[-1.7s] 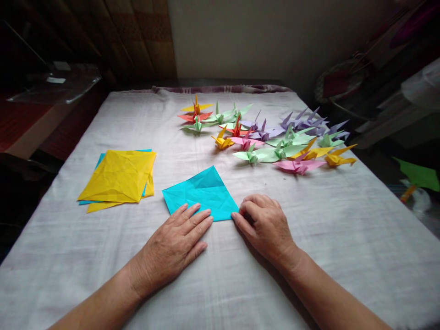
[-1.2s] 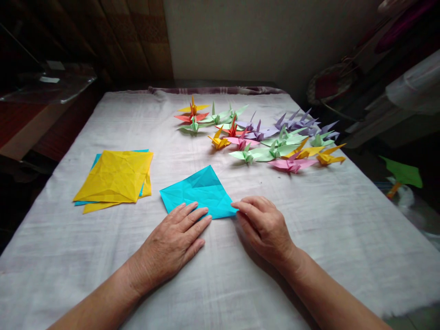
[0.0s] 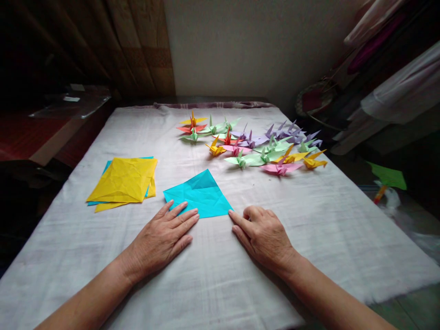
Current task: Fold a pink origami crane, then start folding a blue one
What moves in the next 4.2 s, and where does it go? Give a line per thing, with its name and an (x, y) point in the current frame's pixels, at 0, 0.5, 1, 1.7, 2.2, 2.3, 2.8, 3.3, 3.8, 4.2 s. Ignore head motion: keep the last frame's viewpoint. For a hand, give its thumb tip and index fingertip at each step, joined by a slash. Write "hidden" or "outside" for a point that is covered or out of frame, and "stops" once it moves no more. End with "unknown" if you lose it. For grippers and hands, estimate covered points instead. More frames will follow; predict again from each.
blue folded origami paper: (199, 196) (198, 198) (198, 198) (201, 198) (203, 205) (204, 204) (202, 199) stops
left hand: (191, 237)/(200, 219) (173, 239)/(182, 222) (198, 218)/(202, 214) (182, 210)/(187, 213) (184, 223)/(192, 217) (183, 225)/(190, 220) (181, 230)/(181, 233) (183, 231)/(184, 226) (184, 232)/(196, 224) (188, 226)/(194, 225)
right hand: (234, 225)/(229, 214) (235, 225)/(229, 214) (236, 224)/(227, 213) (229, 194)/(221, 194) (225, 218)/(219, 219) (224, 213)/(218, 212) (215, 198)/(214, 200) (213, 195)/(216, 199) stops

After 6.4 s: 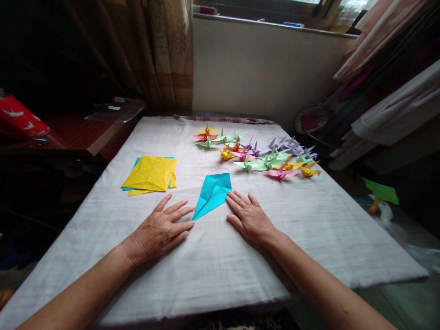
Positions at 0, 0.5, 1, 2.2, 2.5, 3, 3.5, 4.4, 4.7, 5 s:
left hand: (188, 231)/(196, 228) (205, 217)/(211, 206) (208, 204)/(215, 191) (204, 235)/(211, 210) (201, 219)/(208, 212) (210, 206)/(204, 211) (207, 202)/(197, 202) (220, 228)/(223, 212) stops
right hand: (228, 216)/(224, 199) (229, 213)/(224, 201) (229, 201)/(224, 180) (238, 211)/(231, 209) (237, 211)/(231, 209) (235, 208)/(237, 211) (235, 206)/(238, 212) (235, 206)/(239, 212) (236, 207)/(238, 209) (241, 208)/(235, 208)

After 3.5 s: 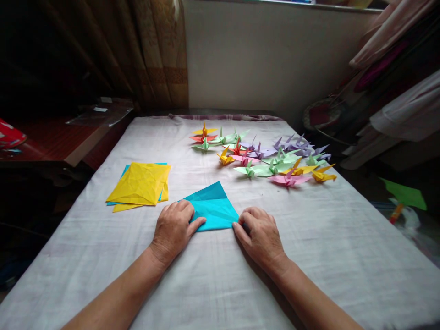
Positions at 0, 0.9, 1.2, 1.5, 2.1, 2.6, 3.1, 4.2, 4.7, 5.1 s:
left hand: (203, 217)/(192, 217) (218, 251)/(222, 229) (217, 250)/(222, 229) (218, 250)/(223, 231) (212, 249)/(220, 231) (188, 246)/(192, 235) (207, 225)/(207, 228) (196, 230)/(198, 232) (196, 234)/(200, 228) (198, 238)/(208, 229)
right hand: (236, 222)/(240, 229) (236, 222)/(240, 228) (237, 222)/(239, 225) (243, 224)/(236, 224) (242, 221)/(244, 222) (245, 221)/(243, 222) (246, 213)/(233, 208) (223, 205)/(226, 208) (218, 203)/(221, 204) (218, 203)/(219, 199)

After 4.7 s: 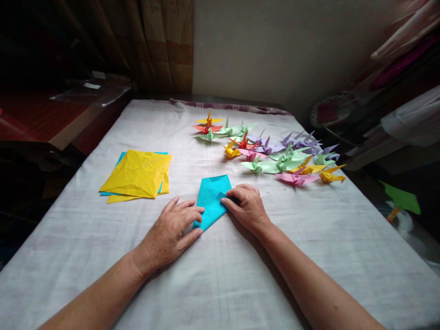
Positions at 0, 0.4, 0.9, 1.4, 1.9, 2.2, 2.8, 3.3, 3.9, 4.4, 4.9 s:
left hand: (197, 230)/(202, 224) (199, 234)/(211, 225) (198, 233)/(211, 224) (198, 234)/(211, 224) (196, 237)/(209, 224) (196, 237)/(210, 225) (184, 248)/(201, 246) (186, 247)/(200, 245) (191, 243)/(188, 250) (192, 236)/(202, 222) (210, 244)/(212, 217)
right hand: (222, 198)/(224, 200) (221, 198)/(223, 195) (220, 198)/(225, 199) (211, 214)/(222, 200) (228, 194)/(231, 192) (218, 234)/(207, 215) (224, 232)/(219, 203) (231, 217)/(225, 194) (215, 205)/(217, 193) (246, 216)/(236, 218) (238, 229)/(233, 225)

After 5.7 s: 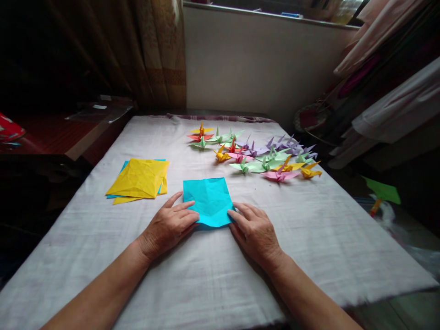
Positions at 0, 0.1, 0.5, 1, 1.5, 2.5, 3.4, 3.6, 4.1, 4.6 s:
left hand: (197, 220)/(199, 222) (199, 221)/(199, 223) (198, 219)/(195, 217) (205, 226)/(213, 222) (209, 236)/(215, 223) (190, 229)/(189, 225) (191, 202)/(193, 207) (194, 217)/(199, 214) (192, 228)/(194, 230) (192, 233)/(191, 231)
right hand: (231, 221)/(227, 213) (228, 222)/(225, 218) (230, 220)/(228, 225) (229, 217)/(232, 223) (229, 218)/(231, 221) (238, 220)/(233, 217) (231, 203)/(225, 204) (231, 213)/(226, 215) (221, 204)/(219, 204) (216, 202)/(214, 196)

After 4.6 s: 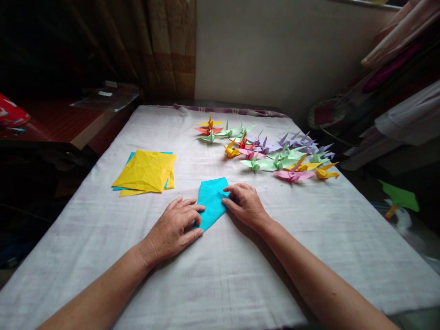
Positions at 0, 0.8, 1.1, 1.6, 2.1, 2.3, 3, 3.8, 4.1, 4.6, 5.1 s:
blue folded origami paper: (212, 202) (214, 200) (213, 200) (211, 203) (211, 204) (209, 203) (205, 204) (207, 208) (206, 206) (206, 205) (209, 211)
left hand: (198, 230)/(198, 229) (200, 231)/(209, 225) (199, 233)/(209, 224) (189, 237)/(195, 235) (205, 204)/(211, 206) (192, 200)/(194, 202) (176, 201)/(183, 206) (190, 226)/(198, 221) (190, 227)/(197, 224) (188, 221)/(197, 219) (190, 218)/(194, 218)
right hand: (223, 199)/(222, 193) (219, 243)/(209, 217) (232, 221)/(226, 200) (229, 211)/(225, 195) (236, 208)/(226, 200) (238, 209)/(234, 213) (228, 215)/(225, 219) (226, 221)/(217, 215) (227, 219)/(219, 216) (230, 213)/(222, 209) (227, 223)/(219, 205)

